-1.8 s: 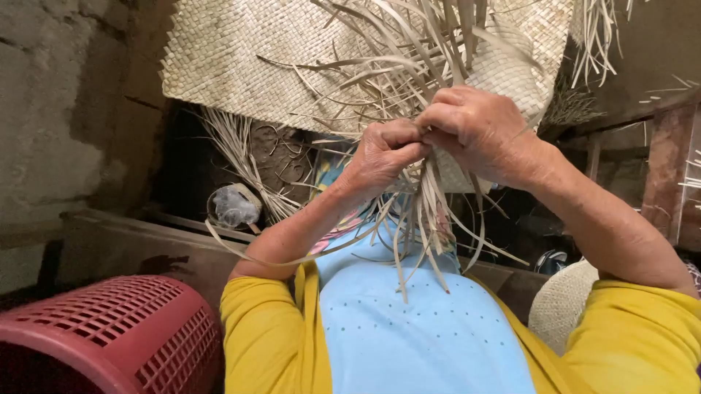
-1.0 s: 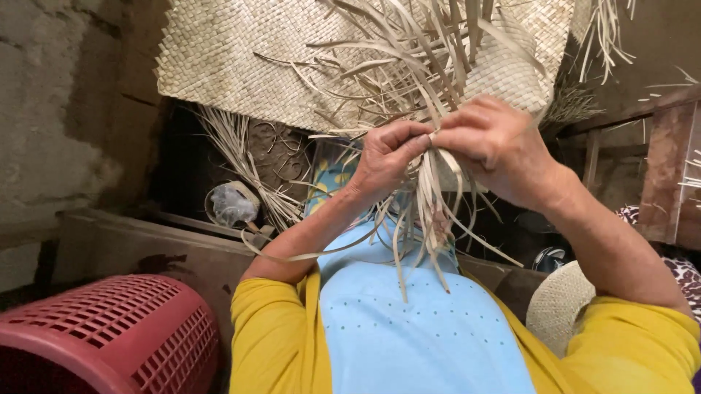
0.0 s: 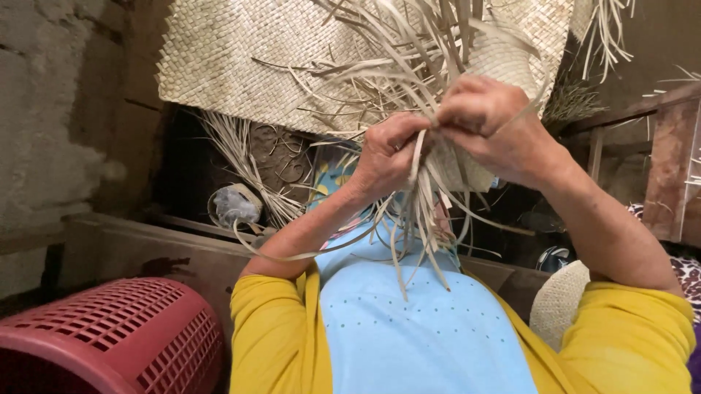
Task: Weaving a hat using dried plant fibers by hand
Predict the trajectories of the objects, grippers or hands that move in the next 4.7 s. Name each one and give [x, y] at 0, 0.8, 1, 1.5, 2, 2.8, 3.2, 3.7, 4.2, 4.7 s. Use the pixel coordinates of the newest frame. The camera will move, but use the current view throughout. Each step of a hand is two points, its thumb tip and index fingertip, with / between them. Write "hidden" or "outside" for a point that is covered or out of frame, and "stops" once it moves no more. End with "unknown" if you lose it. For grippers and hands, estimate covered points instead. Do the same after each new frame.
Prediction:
left hand: [432, 138]/[439, 126] [445, 139]/[444, 138] [440, 141]/[436, 142] [436, 141]/[444, 135] [448, 128]/[446, 136] [438, 139]/[444, 133] [442, 140]/[439, 139] [442, 125]/[438, 137] [451, 133]/[435, 134] [436, 132]/[425, 126]
right hand: [438, 131]/[438, 128] [445, 148]/[444, 146] [453, 138]/[443, 141] [435, 135]/[441, 126] [465, 144]/[446, 142] [437, 120]/[435, 101] [422, 129]/[431, 114] [459, 183]/[473, 191] [464, 189]/[465, 191] [443, 139]/[439, 136]

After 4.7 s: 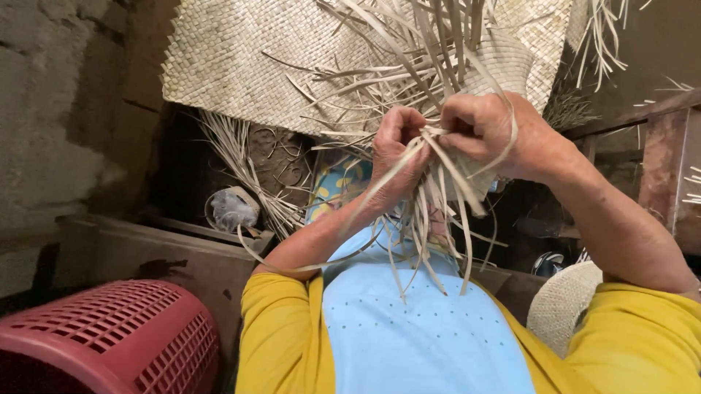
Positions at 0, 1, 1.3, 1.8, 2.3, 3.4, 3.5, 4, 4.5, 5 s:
left hand: [438, 135]/[427, 129] [448, 143]/[421, 155] [438, 133]/[436, 145] [429, 142]/[430, 142] [423, 157]/[425, 153] [427, 149]/[435, 148] [432, 150]/[435, 142] [436, 143]/[438, 142] [434, 144]/[436, 136] [436, 144]/[440, 143]
right hand: [446, 141]/[442, 138] [441, 170]/[476, 177] [452, 158]/[468, 170] [503, 98]/[487, 92] [516, 101]/[513, 89] [427, 134]/[435, 138] [431, 129]/[439, 140] [465, 134]/[440, 137] [429, 128]/[445, 130] [436, 107]/[428, 106]

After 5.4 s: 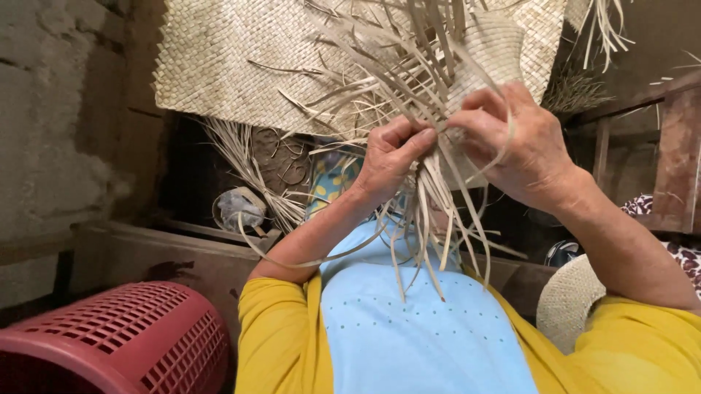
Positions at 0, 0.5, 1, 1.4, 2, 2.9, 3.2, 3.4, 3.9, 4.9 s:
left hand: [431, 133]/[438, 134] [432, 137]/[433, 144] [441, 141]/[438, 140] [439, 141]/[436, 142] [436, 127]/[441, 130] [434, 136]/[436, 131] [440, 139]/[446, 135] [441, 137]/[446, 135] [439, 142]/[448, 139] [451, 142]/[444, 130]
right hand: [462, 138]/[452, 120] [447, 142]/[441, 143] [451, 164]/[444, 146] [430, 117]/[432, 107] [456, 160]/[442, 149] [467, 139]/[450, 113] [455, 146]/[446, 133] [454, 155]/[451, 136] [439, 135]/[434, 118] [471, 146]/[467, 133]

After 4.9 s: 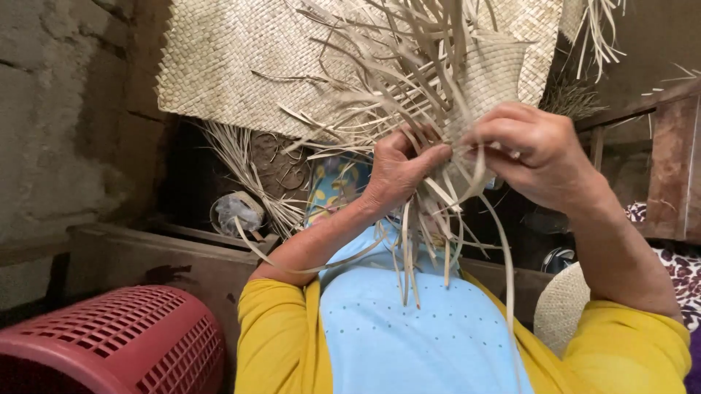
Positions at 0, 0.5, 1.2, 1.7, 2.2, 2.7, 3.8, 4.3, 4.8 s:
partly woven straw hat with loose fibers: [462, 101] [464, 99] [454, 110] [470, 95] [465, 98] [467, 97] [451, 107] [474, 86] [474, 86]
left hand: [448, 151]/[441, 139] [444, 149]/[429, 146] [433, 146]/[424, 151] [382, 107]/[372, 127] [416, 47]/[420, 40] [436, 37]/[413, 29] [390, 41]/[409, 22] [231, 79]/[215, 86] [343, 248]/[338, 264]
right hand: [468, 154]/[464, 142] [445, 155]/[441, 135] [390, 264]/[359, 250] [446, 190]/[436, 180] [450, 177]/[448, 178] [445, 176]/[443, 176] [437, 184]/[436, 178] [537, 220]/[543, 233] unknown

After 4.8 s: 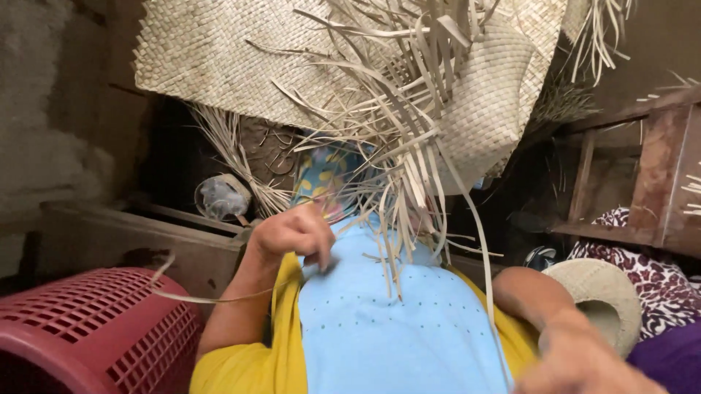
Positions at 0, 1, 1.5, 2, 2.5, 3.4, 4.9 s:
partly woven straw hat with loose fibers: [458, 104] [452, 110] [439, 106] [442, 109] [445, 103] [447, 103] [451, 106]
left hand: [317, 253]/[311, 268] [422, 162]/[419, 165] [408, 159]/[408, 162] [412, 162]/[406, 168] [410, 158]/[409, 164] [411, 148]/[420, 143] [413, 155]/[421, 150]

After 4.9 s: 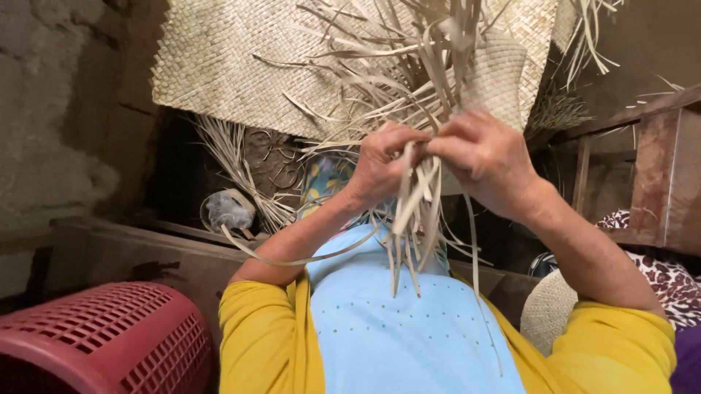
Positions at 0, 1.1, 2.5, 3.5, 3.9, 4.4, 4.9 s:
left hand: [423, 150]/[432, 144] [444, 154]/[436, 153] [442, 155]/[441, 152] [435, 152]/[435, 156] [442, 145]/[431, 156] [453, 159]/[448, 150] [444, 149]/[424, 136]
right hand: [437, 145]/[429, 147] [441, 117]/[437, 119] [448, 153]/[443, 149] [434, 142]/[434, 137] [457, 230]/[462, 228] [460, 160]/[454, 142] [455, 151]/[452, 152]

